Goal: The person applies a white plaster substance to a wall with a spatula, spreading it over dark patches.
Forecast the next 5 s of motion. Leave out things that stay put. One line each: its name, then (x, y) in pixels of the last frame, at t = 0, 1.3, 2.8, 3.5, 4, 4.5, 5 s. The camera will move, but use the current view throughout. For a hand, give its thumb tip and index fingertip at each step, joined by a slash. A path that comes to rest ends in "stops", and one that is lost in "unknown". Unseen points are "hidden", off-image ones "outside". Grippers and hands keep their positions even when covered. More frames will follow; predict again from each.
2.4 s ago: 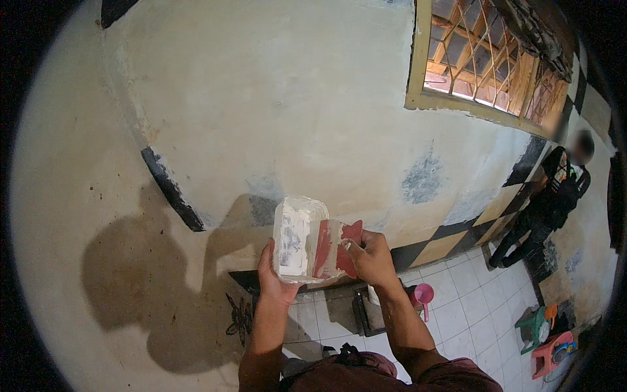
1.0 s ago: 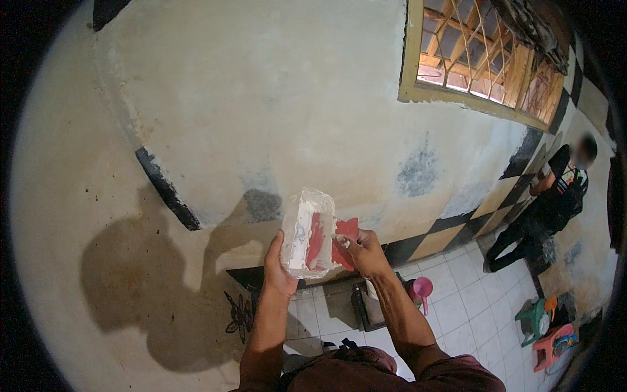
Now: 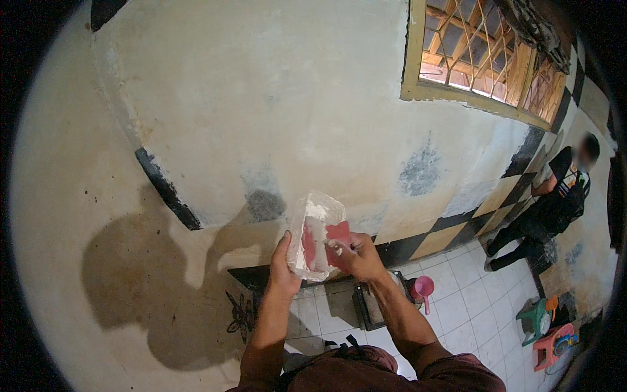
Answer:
clear plastic plaster tub: (315, 235) (309, 220) (307, 228) (312, 240) (312, 240) (312, 241) (298, 251)
red plastic spatula: (325, 244) (334, 242) (328, 237) (319, 237) (318, 237) (322, 234) (335, 220)
left hand: (281, 233)/(299, 226) (272, 222)/(298, 213) (278, 230)/(300, 225) (284, 237)/(303, 233) (281, 236)/(302, 233) (283, 235)/(304, 231) (272, 245)/(293, 242)
right hand: (335, 239)/(332, 247) (343, 247)/(338, 247) (336, 234)/(334, 242) (318, 230)/(314, 234) (327, 227)/(321, 228) (332, 230)/(326, 226) (347, 221)/(341, 215)

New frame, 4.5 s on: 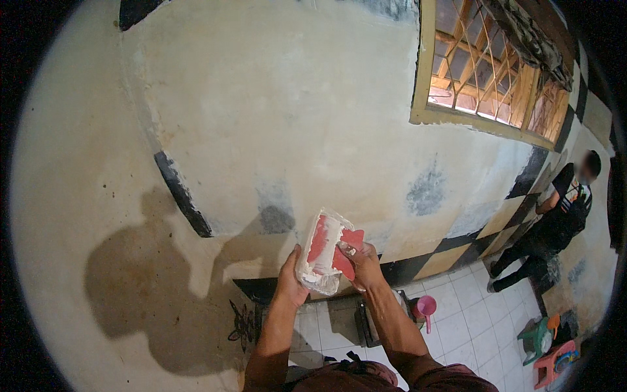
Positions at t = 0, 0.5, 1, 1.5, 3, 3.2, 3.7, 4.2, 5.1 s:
clear plastic plaster tub: (322, 253) (308, 263) (262, 261) (220, 252) (188, 244) stops
red plastic spatula: (333, 246) (345, 234) (291, 213) (151, 77) (150, 69) (160, 57) (131, 49) (139, 42) (133, 36)
left hand: (295, 246)/(315, 244) (283, 256)/(303, 254) (239, 262)/(261, 255) (197, 256)/(219, 246) (170, 253)/(184, 237) (167, 251)/(181, 236) (169, 249)/(184, 234) stops
right hand: (343, 242)/(336, 239) (357, 235)/(351, 229) (300, 216)/(297, 211) (172, 79)/(157, 78) (161, 80)/(162, 75) (171, 67)/(174, 61) (146, 47)/(147, 45) (151, 41)/(156, 37) (141, 34)/(144, 30)

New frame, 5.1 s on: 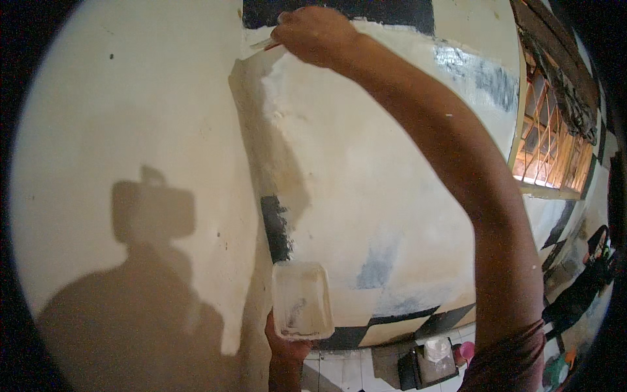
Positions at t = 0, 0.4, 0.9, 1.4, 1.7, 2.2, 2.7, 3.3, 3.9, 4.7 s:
red plastic spatula: (271, 39) (285, 100) (270, 41) (299, 97) (297, 130) (284, 135) (276, 53) (292, 46) (269, 97) (284, 98)
right hand: (286, 43)/(287, 38) (281, 124)/(284, 115) (268, 56)/(281, 47) (296, 137)/(295, 138) (308, 143)/(298, 147) (279, 157)/(284, 153) (288, 55)/(272, 60) (278, 68)/(278, 69) (277, 101)/(279, 100) (279, 113)/(276, 112)

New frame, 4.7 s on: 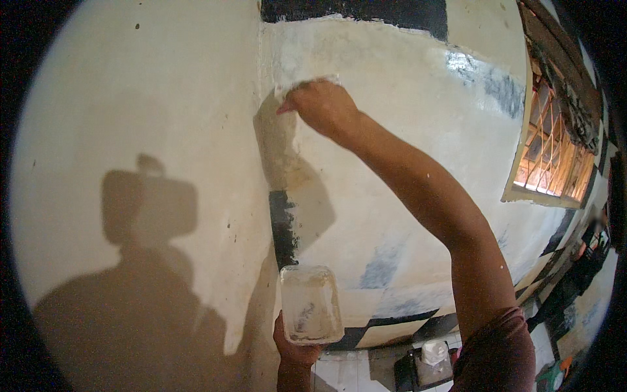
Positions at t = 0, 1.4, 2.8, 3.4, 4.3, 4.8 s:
clear plastic plaster tub: (312, 305) (312, 305) (325, 305) (316, 307) stops
red plastic spatula: (299, 92) (315, 80) (341, 95) (323, 74) (307, 176) (313, 59)
left hand: (283, 313)/(302, 297) (285, 311)/(305, 294) (296, 314)/(319, 299) (283, 313)/(307, 296) stops
right hand: (294, 106)/(290, 105) (333, 93)/(311, 90) (329, 125)/(325, 124) (310, 98)/(304, 97) (301, 199)/(295, 196) (300, 89)/(298, 91)

